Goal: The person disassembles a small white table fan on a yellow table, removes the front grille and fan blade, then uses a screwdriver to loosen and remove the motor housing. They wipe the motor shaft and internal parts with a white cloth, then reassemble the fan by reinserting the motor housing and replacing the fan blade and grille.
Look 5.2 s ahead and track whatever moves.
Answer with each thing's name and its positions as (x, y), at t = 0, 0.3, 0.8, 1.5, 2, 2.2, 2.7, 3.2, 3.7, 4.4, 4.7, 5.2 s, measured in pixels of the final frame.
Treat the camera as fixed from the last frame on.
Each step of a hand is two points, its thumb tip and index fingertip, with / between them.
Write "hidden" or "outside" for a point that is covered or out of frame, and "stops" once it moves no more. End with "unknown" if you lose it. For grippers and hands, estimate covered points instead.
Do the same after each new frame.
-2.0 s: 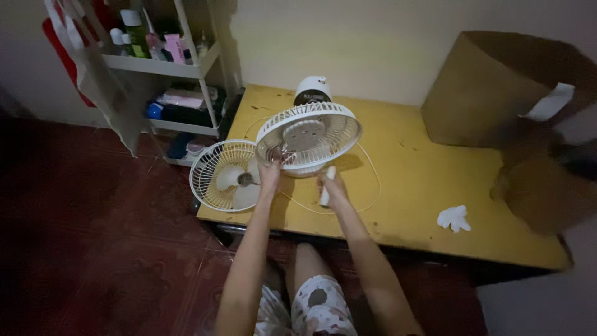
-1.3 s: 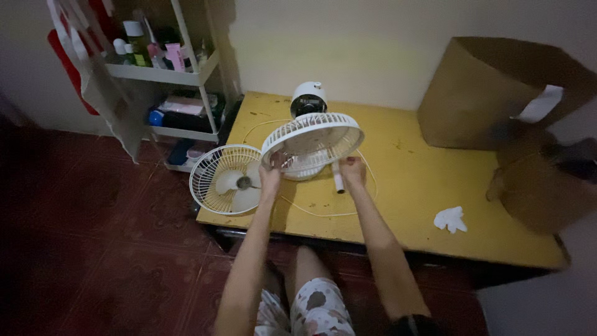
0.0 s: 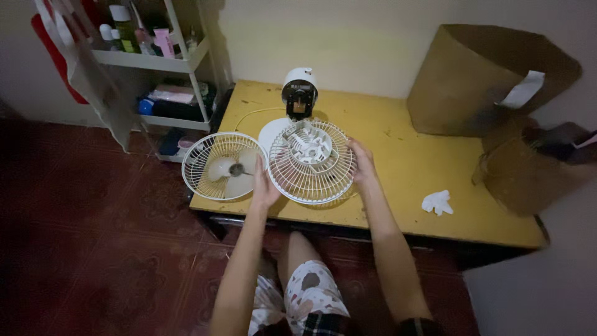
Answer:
white rear fan grille: (312, 161) (309, 155) (311, 160) (316, 154) (318, 167) (329, 165) (368, 153) (374, 167) (371, 174) (370, 171) (378, 137) (363, 108)
left hand: (257, 156)/(282, 153) (279, 164)/(292, 159) (292, 162)/(298, 155) (253, 163)/(279, 156) (282, 162)/(284, 159) (285, 161)/(293, 160) (333, 186)/(333, 179) (327, 177)/(325, 174) (330, 185)/(326, 163) (341, 189)/(360, 169) (343, 139)/(351, 125) (324, 131)/(324, 113)
right hand: (349, 142)/(344, 138) (348, 142)/(342, 143) (350, 144)/(343, 146) (355, 145)/(358, 141) (353, 148)/(351, 144) (365, 150)/(362, 148) (408, 152)/(404, 151) (412, 167)/(411, 165) (407, 174)/(404, 171) (405, 170)/(401, 167) (420, 150)/(410, 147) (384, 179)/(385, 177)

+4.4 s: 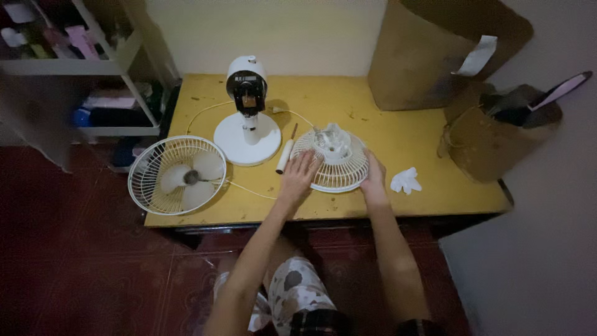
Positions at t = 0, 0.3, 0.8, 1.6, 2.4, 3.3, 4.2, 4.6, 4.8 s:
white rear fan grille: (330, 159) (332, 122) (307, 96) (282, 130) (335, 150) (345, 137) (310, 96) stops
left hand: (304, 181)/(319, 159) (297, 128)/(303, 113) (271, 125)/(267, 106) (245, 146)/(242, 136) (308, 162)/(308, 160) (285, 180)/(286, 183) (260, 165)/(256, 167) (244, 184)/(239, 184) (245, 190)/(240, 189)
right hand: (367, 151)/(363, 149) (378, 129)/(369, 126) (347, 164)/(348, 161) (323, 169)/(326, 167) (368, 152)/(367, 152) (383, 138)/(385, 140) (338, 106)/(340, 107) (272, 179)/(275, 180) (272, 184)/(278, 183)

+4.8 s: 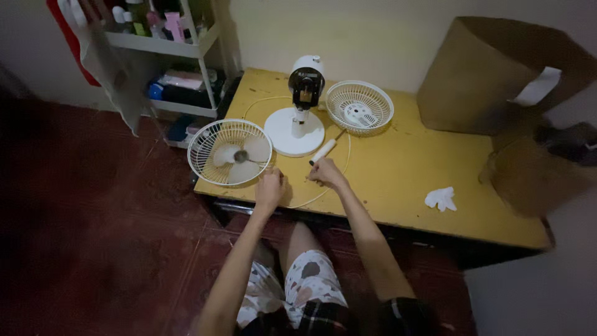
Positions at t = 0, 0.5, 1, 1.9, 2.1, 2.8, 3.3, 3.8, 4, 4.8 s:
white front fan grille: (229, 152) (229, 152) (230, 151) (223, 145) (225, 148) (324, 160) (372, 154) (372, 126) (349, 94) (286, 79)
translucent fan blade: (241, 156) (241, 156) (240, 154) (336, 147) (352, 152) stops
white fan stand with motor: (301, 109) (301, 109) (301, 109) (301, 109) (301, 109) (301, 109) (296, 107) (280, 102) stops
left hand: (284, 177)/(279, 177) (261, 171)/(255, 165) (214, 176)/(203, 176) (209, 174)/(202, 179) (206, 175)/(199, 175) (285, 153)/(283, 144) (304, 121)/(290, 103) (286, 115)/(273, 102) (288, 118)/(276, 106) (291, 120)/(279, 106)
right hand: (308, 178)/(314, 178) (314, 178)/(314, 173) (257, 163)/(269, 164) (353, 163)/(353, 162) (365, 167)/(364, 167) (361, 152)/(360, 150) (408, 157)/(401, 157) (403, 143)/(397, 140) (375, 110)/(380, 105) (312, 92)/(302, 86)

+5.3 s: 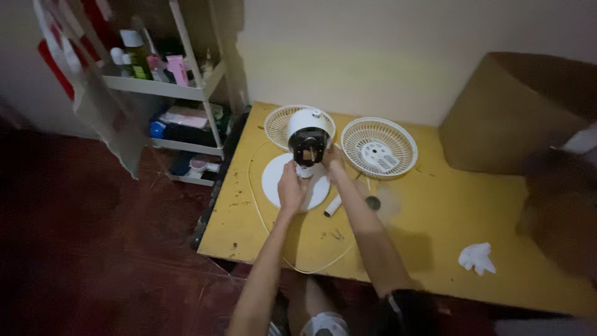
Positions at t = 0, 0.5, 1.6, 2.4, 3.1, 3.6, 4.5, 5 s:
translucent fan blade: (373, 203) (373, 203) (391, 198) stops
white-handled screwdriver: (334, 205) (334, 205) (334, 205) (334, 205) (337, 200) (334, 194) (338, 191) (385, 159)
left hand: (311, 177)/(297, 161) (311, 177)/(296, 164) (323, 221)/(301, 204) (311, 229)/(300, 214) (313, 229)/(302, 215) (309, 201)/(294, 191) (297, 171)/(282, 160) (306, 174)/(299, 151)
right hand: (319, 145)/(319, 143) (390, 167)/(401, 165) (412, 201)/(411, 202) (355, 199)/(364, 198) (332, 201)/(334, 205) (336, 198)/(333, 205) (341, 196)/(343, 190) (403, 155)/(408, 149)

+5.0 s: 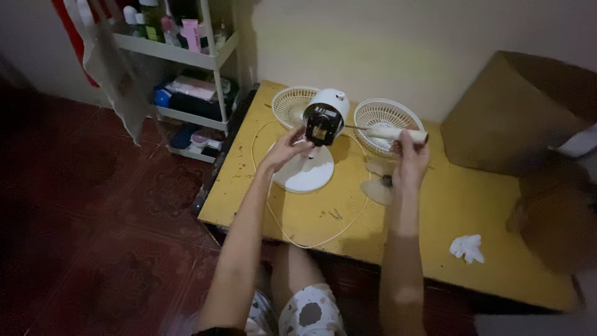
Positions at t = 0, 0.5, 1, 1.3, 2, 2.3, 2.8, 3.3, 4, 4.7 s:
white-handled screwdriver: (390, 134) (398, 142) (403, 150) (402, 153) (404, 160) (405, 163) (398, 155) (388, 153) (402, 143) (375, 148)
white fan stand with motor: (313, 144) (312, 146) (313, 144) (311, 143) (314, 148) (311, 153) (316, 160) (316, 160) (313, 156) (318, 158)
left hand: (311, 148)/(304, 127) (317, 155)/(311, 125) (316, 161)/(309, 129) (316, 157)/(308, 133) (320, 172)/(309, 159) (322, 181)/(308, 165) (256, 149)/(253, 141) (290, 132)/(284, 130) (312, 161)/(289, 117) (314, 148)/(316, 153)
right hand: (407, 133)/(411, 128) (425, 138)/(420, 134) (430, 147)/(426, 147) (428, 150)/(422, 149) (429, 157)/(425, 157) (430, 158)/(425, 158) (420, 152)/(415, 149) (411, 152)/(404, 151) (429, 143)/(423, 137) (374, 144)/(384, 131)

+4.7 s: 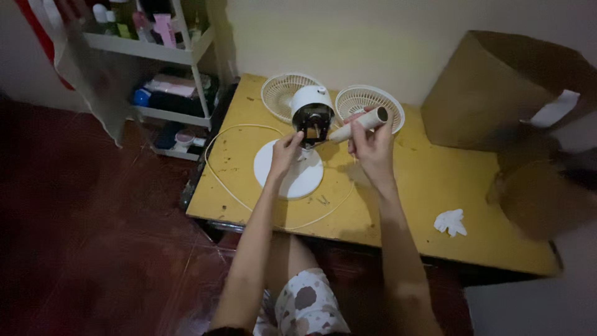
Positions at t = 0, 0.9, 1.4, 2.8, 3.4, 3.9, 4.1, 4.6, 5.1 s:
white-handled screwdriver: (354, 126) (331, 144) (335, 174) (377, 122) (334, 117) (331, 115) (325, 113) (329, 110) (325, 107)
left hand: (300, 135)/(302, 141) (300, 139)/(299, 147) (300, 138)/(298, 146) (305, 144)/(298, 148) stops
right hand: (355, 124)/(364, 111) (318, 138)/(323, 135) (323, 161)/(328, 155) (389, 104)/(390, 102) (325, 105)/(340, 104) (322, 100)/(337, 100) (313, 100)/(327, 98) (317, 95)/(333, 93) (313, 92)/(329, 87)

